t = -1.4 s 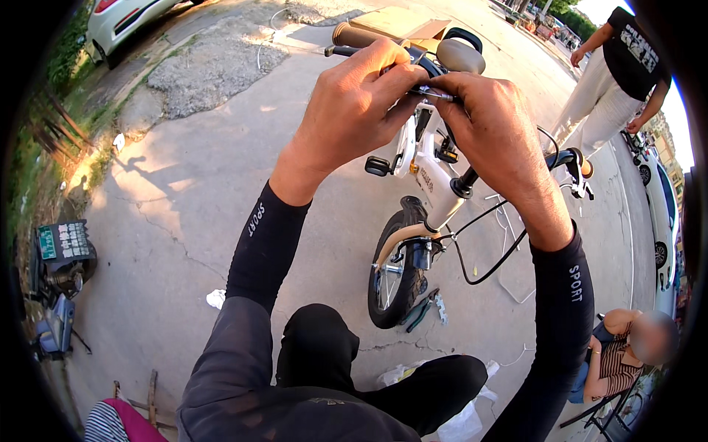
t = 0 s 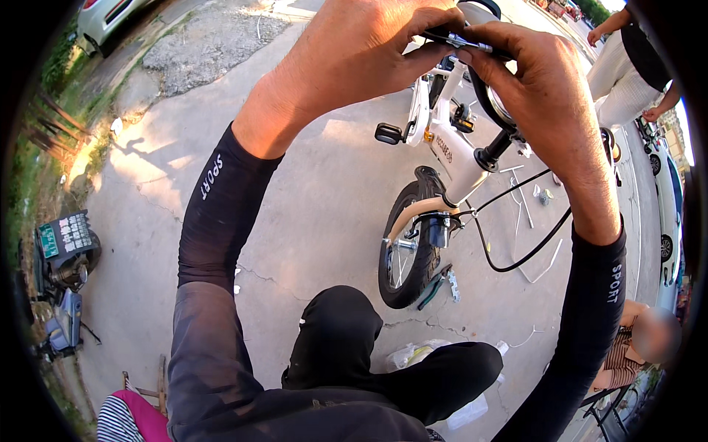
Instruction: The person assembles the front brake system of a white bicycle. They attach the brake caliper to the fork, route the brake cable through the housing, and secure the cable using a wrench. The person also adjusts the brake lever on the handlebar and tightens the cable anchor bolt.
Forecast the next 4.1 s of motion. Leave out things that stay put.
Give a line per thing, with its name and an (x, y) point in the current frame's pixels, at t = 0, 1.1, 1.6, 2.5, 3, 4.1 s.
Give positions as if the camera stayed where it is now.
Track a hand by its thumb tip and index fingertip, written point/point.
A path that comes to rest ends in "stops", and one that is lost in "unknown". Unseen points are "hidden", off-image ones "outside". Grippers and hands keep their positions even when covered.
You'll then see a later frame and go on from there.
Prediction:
black brake cable: (533, 253) (524, 257) (522, 255) (524, 267) (527, 260) (540, 238)
left hand: (438, 42)/(459, 20) (459, 38)/(463, 25) (452, 33)/(455, 19) (406, 18)/outside (410, 36)/(409, 6) (399, 42)/outside
right hand: (471, 57)/(462, 40) (485, 46)/(477, 28) (487, 53)/(478, 25) (494, 66)/(488, 44) (497, 67)/(506, 74) (557, 87)/(559, 58)

